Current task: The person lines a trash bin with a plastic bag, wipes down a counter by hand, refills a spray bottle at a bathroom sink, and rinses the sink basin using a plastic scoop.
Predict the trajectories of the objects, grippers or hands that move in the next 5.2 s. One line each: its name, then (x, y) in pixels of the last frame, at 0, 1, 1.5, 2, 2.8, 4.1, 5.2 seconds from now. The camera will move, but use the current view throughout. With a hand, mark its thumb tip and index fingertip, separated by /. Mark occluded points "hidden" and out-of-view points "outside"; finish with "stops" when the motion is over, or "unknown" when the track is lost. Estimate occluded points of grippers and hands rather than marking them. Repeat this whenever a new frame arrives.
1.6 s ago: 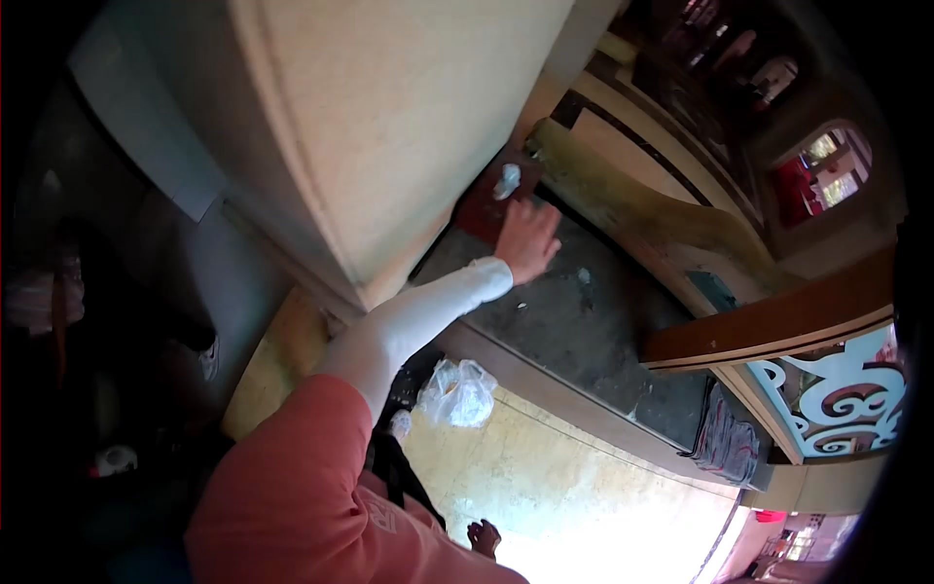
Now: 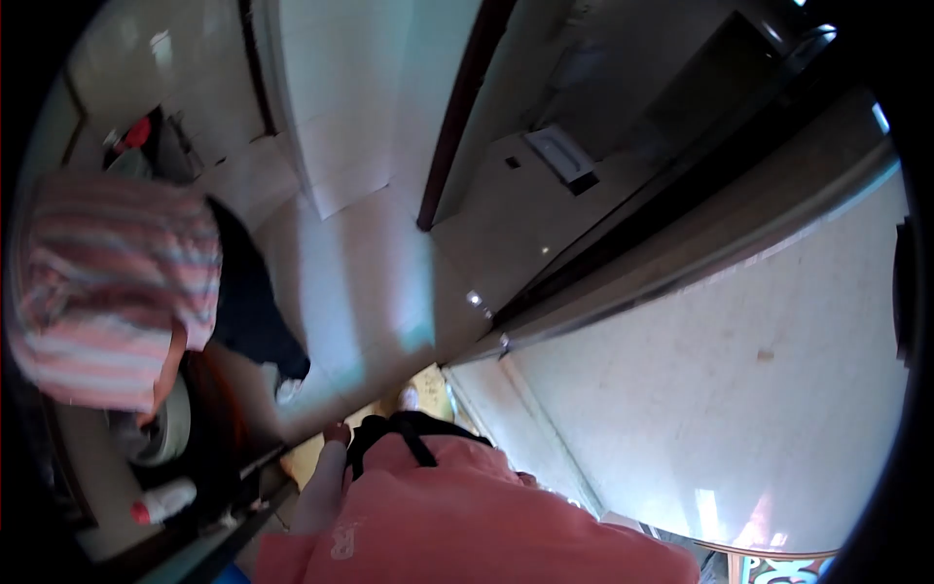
left hand: (345, 421)/(343, 417) (316, 209)/(317, 211) (222, 190)/(221, 193) (137, 157)/(133, 157) (132, 187)/(123, 200) (102, 191)/(102, 191) (106, 140)/(100, 136)
right hand: (505, 477)/(501, 473) (397, 220)/(394, 223) (355, 166)/(355, 170) (284, 152)/(285, 156) (261, 119)/(263, 123) (114, 152)/(114, 164) (116, 154)/(118, 143)

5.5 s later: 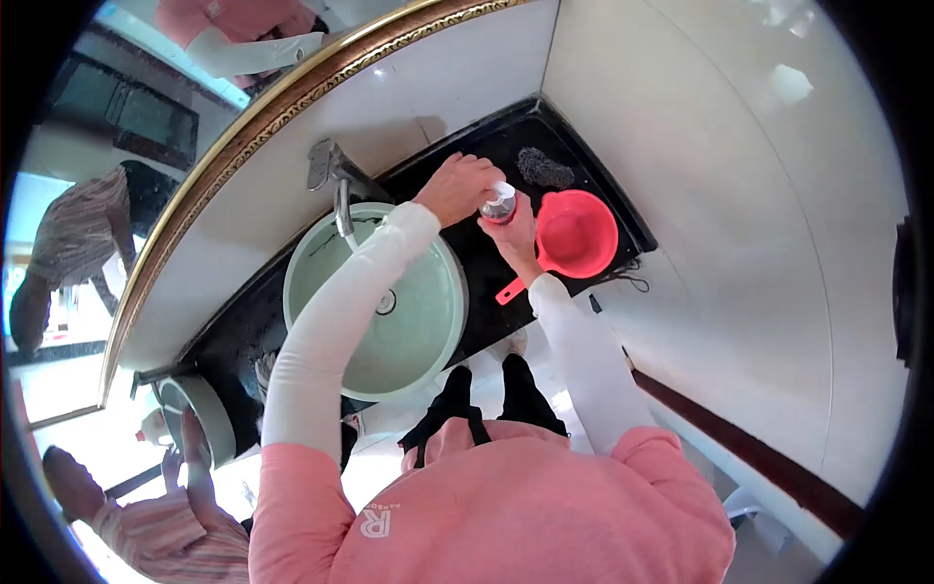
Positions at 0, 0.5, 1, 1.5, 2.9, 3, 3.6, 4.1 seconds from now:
clear spray bottle with red label: (499, 210) (468, 223) (430, 255) (384, 269) (385, 335) (385, 331) (391, 312) (391, 300)
white trigger spray head with tube: (501, 191) (423, 179) (363, 177) (321, 276) (314, 312) (306, 311) (305, 311) (303, 285)
left hand: (488, 194)/(497, 184) (383, 178)/(387, 158) (332, 227)/(290, 168) (304, 285)/(267, 237) (334, 340)/(305, 286) (329, 349)/(295, 284) (310, 355)/(293, 290) (319, 335)/(292, 278)
right hand: (481, 220)/(508, 190) (456, 243)/(455, 192) (421, 286)/(393, 229) (380, 306)/(364, 255) (367, 357)/(344, 313) (368, 355)/(345, 310) (377, 338)/(351, 291) (375, 327)/(356, 280)

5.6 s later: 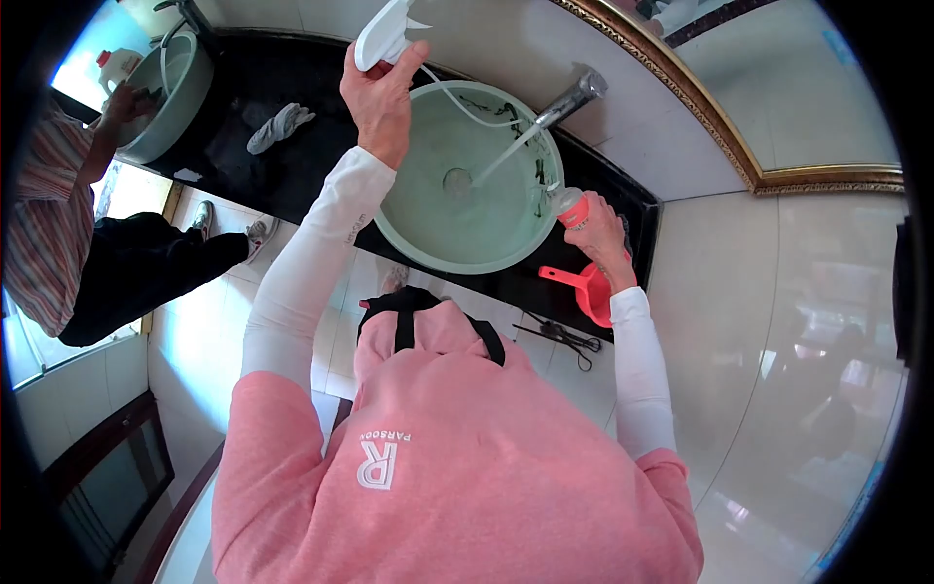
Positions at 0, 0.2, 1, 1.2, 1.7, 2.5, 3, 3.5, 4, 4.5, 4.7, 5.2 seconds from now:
clear spray bottle with red label: (576, 213) (579, 213) (575, 212) (572, 211) (575, 215) (593, 209) (608, 227) (642, 245) (663, 251) (657, 251) (656, 254) (652, 269)
white trigger spray head with tube: (384, 32) (391, 34) (462, 13) (496, 12) (576, 30) (625, 164) (656, 205) (674, 215) (716, 243) (712, 254) (682, 238) (666, 233)
left hand: (425, 45)/(395, 39) (432, 46)/(402, 36) (497, 43)/(465, 17) (525, 51)/(496, 19) (593, 77)/(573, 32) (599, 189)/(597, 137) (619, 211)/(620, 140) (627, 221)/(655, 148) (681, 245)/(680, 199) (673, 242)/(692, 236) (636, 220)/(649, 216) (708, 255)/(725, 197)
right hand: (572, 231)/(584, 200) (577, 235)/(588, 203) (558, 224)/(579, 195) (556, 221)/(578, 192) (559, 224)/(581, 196) (557, 214)/(592, 186) (566, 221)/(604, 200) (596, 235)/(634, 221) (621, 239)/(657, 234) (614, 239)/(648, 232) (614, 242)/(650, 233) (613, 253)/(645, 250)

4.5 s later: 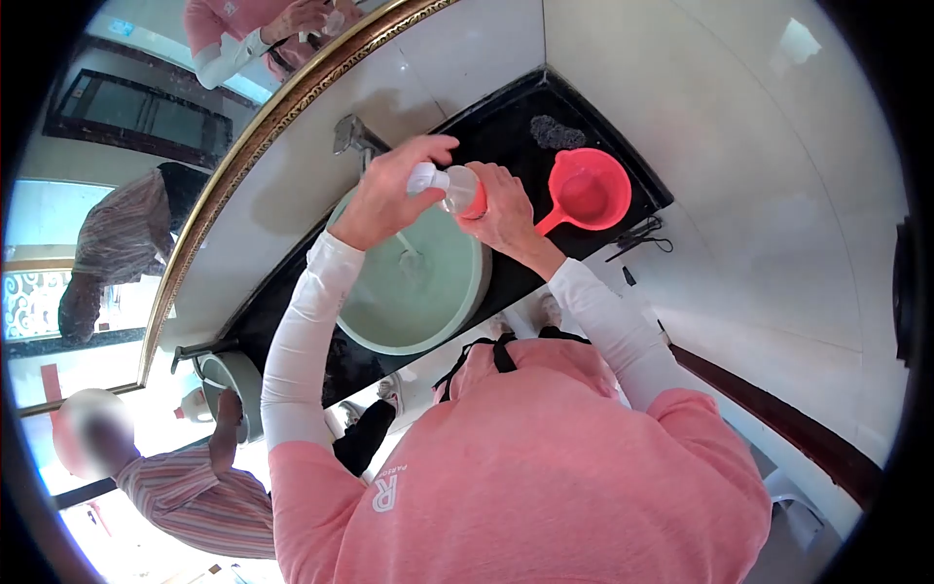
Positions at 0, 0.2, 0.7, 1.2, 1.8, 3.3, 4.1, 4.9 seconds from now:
clear spray bottle with red label: (466, 193) (460, 200) (481, 197) (472, 203) (474, 205) (494, 120) stops
white trigger spray head with tube: (425, 178) (423, 187) (440, 176) (437, 168) (445, 164) (481, 92) (489, 81) (489, 81)
red plastic scoop: (588, 190) (588, 190) (588, 190) (588, 190) (588, 190) (588, 190) (588, 190) (461, 214)
left hand: (445, 184)/(448, 153) (419, 206)/(428, 184) (469, 147)/(416, 87) (471, 180)/(431, 172) (468, 199)/(445, 180) (498, 225)/(482, 209) (494, 278)/(493, 261) (376, 333)/(371, 320)
right hand: (461, 211)/(469, 171) (460, 216)/(465, 174) (479, 215)/(492, 179) (465, 219)/(491, 186) (458, 226)/(487, 184) (481, 129)/(497, 102) (551, 241)/(544, 248) (482, 298)/(485, 288)

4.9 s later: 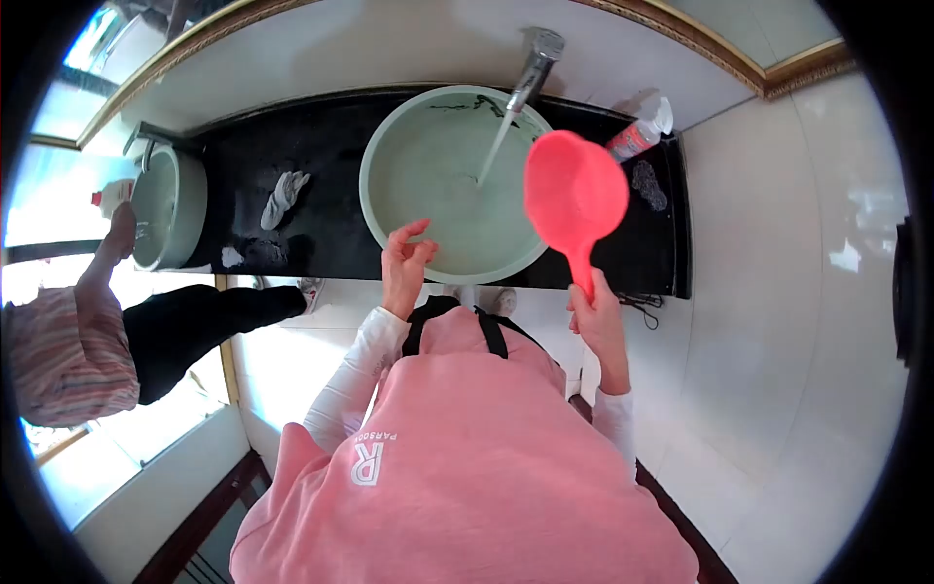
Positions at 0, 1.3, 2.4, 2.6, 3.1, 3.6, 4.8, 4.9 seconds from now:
red plastic scoop: (575, 196) (471, 185) (467, 170) (459, 143) (465, 131) (434, 198) (514, 558) (512, 570)
left hand: (429, 244)/(428, 226) (407, 376)/(393, 366) (404, 443)/(389, 433) (399, 455)/(386, 445) (401, 471)/(388, 464) (433, 457)/(418, 452) (577, 541)/(573, 544) (586, 544)/(584, 547)
right hand: (575, 287)/(577, 279) (522, 221)/(526, 209) (503, 212)/(509, 202) (502, 205)/(511, 191) (498, 185)/(501, 171) (496, 225)/(505, 222) (511, 550)/(514, 547) (513, 560)/(515, 560)

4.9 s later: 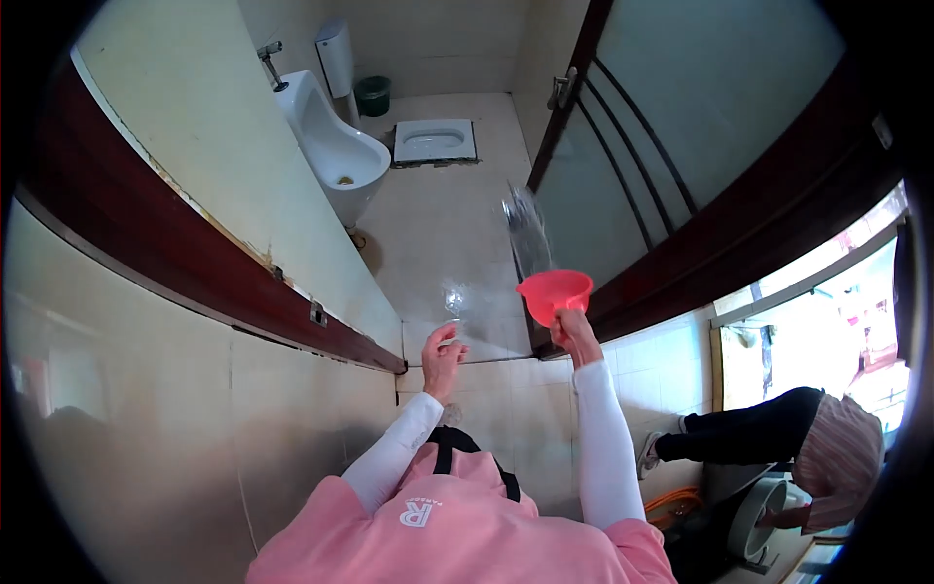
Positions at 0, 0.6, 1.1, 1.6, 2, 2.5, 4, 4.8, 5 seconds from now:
red plastic scoop: (556, 296) (615, 395) outside outside outside outside outside outside outside
left hand: (459, 344)/(456, 328) (493, 349)/(491, 333) (595, 422)/(603, 407) (608, 452)/(615, 437) (601, 453)/(607, 437) (579, 441)/(585, 428) (531, 380)/(534, 367) (565, 433)/(571, 416) (562, 434)/(567, 418)
right hand: (556, 316)/(557, 321) (605, 447)/(599, 447) outside outside outside outside outside outside outside

